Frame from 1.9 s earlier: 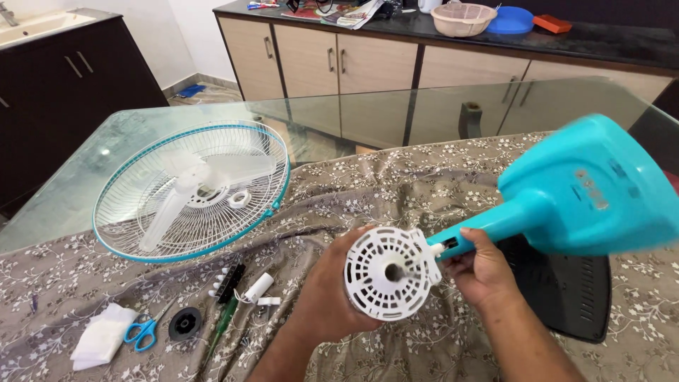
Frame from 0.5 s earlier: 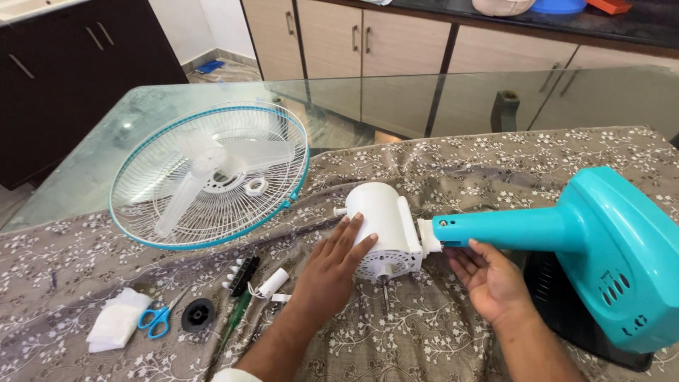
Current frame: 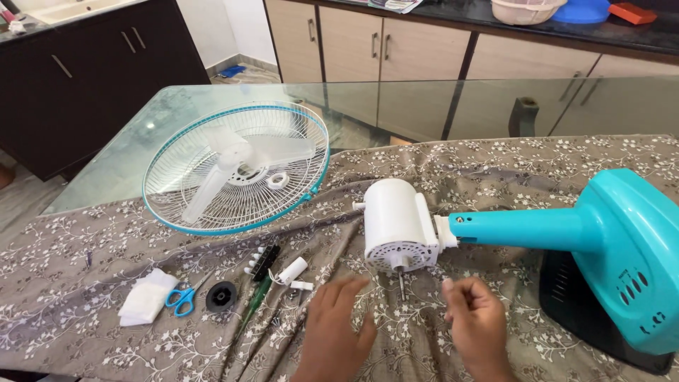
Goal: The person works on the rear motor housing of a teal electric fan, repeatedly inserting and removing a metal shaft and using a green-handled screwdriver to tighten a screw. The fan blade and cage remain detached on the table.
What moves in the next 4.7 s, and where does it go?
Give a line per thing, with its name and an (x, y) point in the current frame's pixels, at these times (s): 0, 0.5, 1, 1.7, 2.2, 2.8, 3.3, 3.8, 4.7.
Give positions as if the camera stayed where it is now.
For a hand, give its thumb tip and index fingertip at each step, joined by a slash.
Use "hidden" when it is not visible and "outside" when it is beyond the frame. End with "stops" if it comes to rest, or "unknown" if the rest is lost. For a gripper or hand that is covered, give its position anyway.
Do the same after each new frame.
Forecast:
teal fan body with white motor housing: (530, 229) (530, 229) (530, 229) (530, 229) (530, 229) (530, 229) (530, 229) (536, 228) (557, 222)
left hand: (368, 315)/(365, 279) (257, 317)/(266, 300) (277, 324)/(281, 301) (286, 314)/(280, 309) (294, 306)/(291, 304) (420, 345)/(412, 329) (394, 291)/(410, 281) (396, 272)/(413, 271) (422, 218)/(422, 210)
right hand: (447, 285)/(448, 301) (409, 312)/(414, 323) (415, 308)/(418, 316) (416, 308)/(419, 316) (416, 308)/(418, 314) (434, 304)/(412, 318) (430, 327)/(437, 323) (438, 326)/(445, 326) (445, 320)/(454, 327)

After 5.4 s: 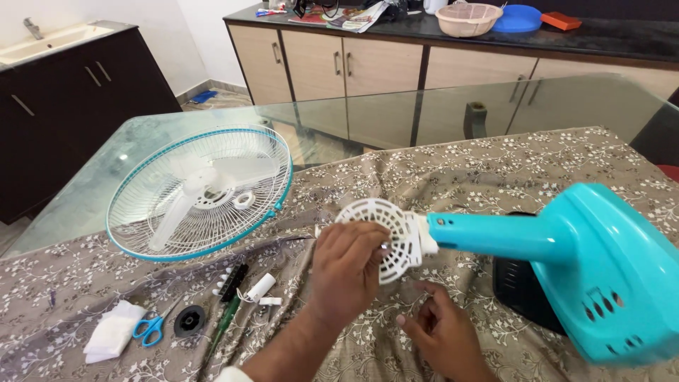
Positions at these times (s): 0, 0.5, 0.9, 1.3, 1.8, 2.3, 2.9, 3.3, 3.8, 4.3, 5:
teal fan body with white motor housing: (509, 237) (527, 298) (508, 257) (500, 253) (511, 262) (507, 267) (508, 270) (517, 278) (516, 278) (510, 248) (478, 239)
left hand: (385, 243)/(385, 237) (387, 282)/(383, 279) (374, 281)/(371, 280) (376, 285)/(377, 282) (378, 285)/(377, 281) (376, 280)/(376, 280) (377, 273)/(377, 275) (379, 275)/(378, 278) (378, 274)/(381, 278) (370, 253)/(375, 258) (369, 326)/(375, 322)
right hand: (399, 318)/(418, 282) (498, 304)/(457, 314) (474, 259)/(466, 266) (447, 257)/(432, 278) (403, 300)/(405, 296) (401, 299)/(399, 294) (415, 324)/(406, 316) (434, 334)/(419, 325) (438, 319)/(428, 315) (530, 249)/(498, 251) (514, 245)/(489, 248)

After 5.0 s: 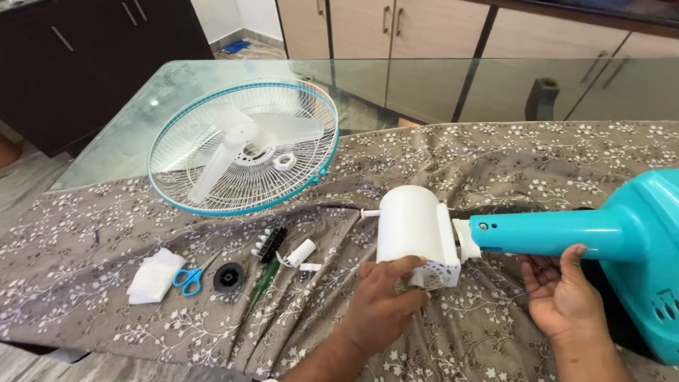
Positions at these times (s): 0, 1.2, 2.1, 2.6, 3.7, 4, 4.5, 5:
left hand: (415, 305)/(423, 303) (367, 335)/(366, 324) (281, 280)/(278, 276) (292, 282)/(286, 277) (299, 283)/(292, 283) (291, 289)/(286, 283) (291, 288)/(286, 284) (294, 287)/(287, 290)
right hand: (581, 244)/(548, 243) (421, 302)/(372, 298) (324, 359)/(325, 309) (329, 344)/(343, 323) (335, 338)/(346, 323) stops

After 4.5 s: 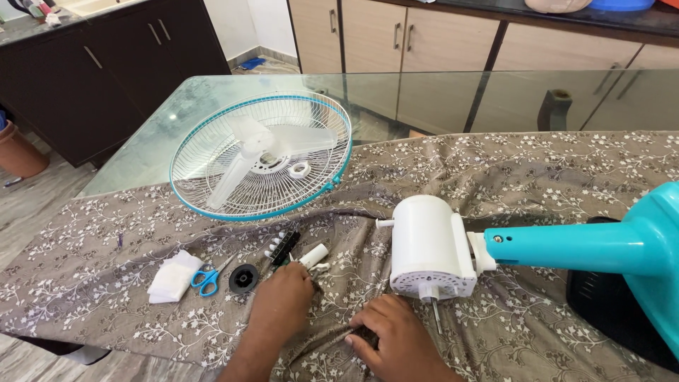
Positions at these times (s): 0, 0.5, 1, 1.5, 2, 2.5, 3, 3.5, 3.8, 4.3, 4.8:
left hand: (306, 291)/(301, 287) (309, 290)/(301, 293) (322, 295)/(317, 296) (354, 336)/(351, 336) (301, 297)/(305, 283) (300, 289)/(298, 288) (305, 284)/(303, 272) (360, 326)/(362, 317) (314, 290)/(306, 279) (308, 281)/(308, 281) (391, 339)/(394, 329)
right hand: (350, 340)/(360, 328) (351, 339)/(360, 326) (353, 336)/(360, 314) (364, 336)/(356, 324) (356, 332)/(362, 324) (356, 334)/(368, 330) (391, 318)/(377, 319) (390, 320)/(375, 339) (391, 320)/(378, 341) (398, 319)/(377, 334) (412, 331)/(392, 346)

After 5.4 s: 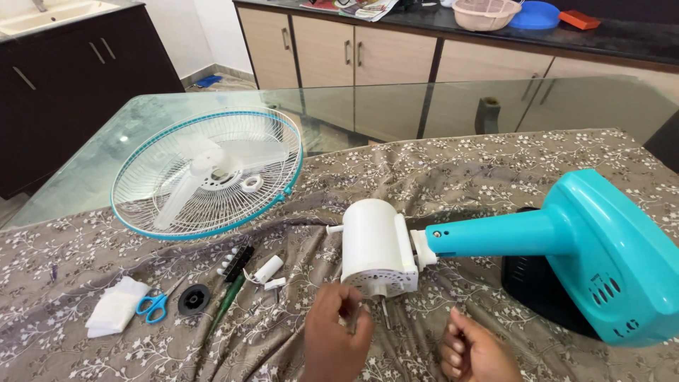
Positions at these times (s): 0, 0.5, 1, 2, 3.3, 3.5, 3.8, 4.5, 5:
teal fan body with white motor housing: (509, 235) (509, 235) (509, 235) (509, 235) (509, 235) (505, 233) (505, 229) (520, 260) (519, 262)
left hand: (363, 311)/(361, 303) (367, 326)/(369, 309) (412, 371)/(413, 365) (388, 352)/(389, 354) (371, 311)/(389, 304) (381, 306)/(389, 305) (388, 297)/(392, 296) (390, 246)/(390, 241) (387, 246)/(387, 245)
right hand: (457, 309)/(456, 330) (449, 331)/(440, 320) (457, 320)/(420, 314) (424, 321)/(402, 326) (437, 312)/(438, 316) (438, 312)/(439, 314) (440, 309)/(441, 313) (498, 298)/(489, 301) (510, 297)/(500, 297)

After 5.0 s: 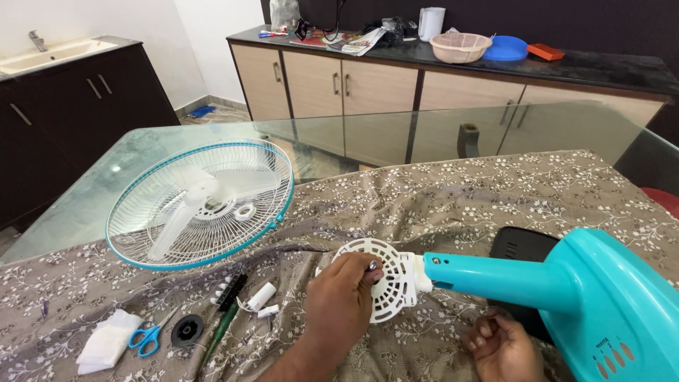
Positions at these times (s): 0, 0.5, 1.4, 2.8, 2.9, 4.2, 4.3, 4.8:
teal fan body with white motor housing: (507, 280) (505, 276) (495, 273) (497, 292) (498, 294) (517, 306) (518, 303) (509, 290)
left hand: (375, 268)/(375, 267) (373, 267)/(373, 263) (379, 268)/(376, 266) (374, 263)/(377, 246) (369, 261)/(375, 243) (383, 285)/(393, 277) (385, 285)/(393, 276) (397, 285)/(398, 275)
right hand: (500, 315)/(490, 316) (511, 305)/(507, 305) (525, 266)/(520, 289) (431, 297)/(400, 295) (432, 298)/(401, 294) (441, 305)/(417, 290) (442, 305)/(417, 293) (445, 302)/(417, 298)

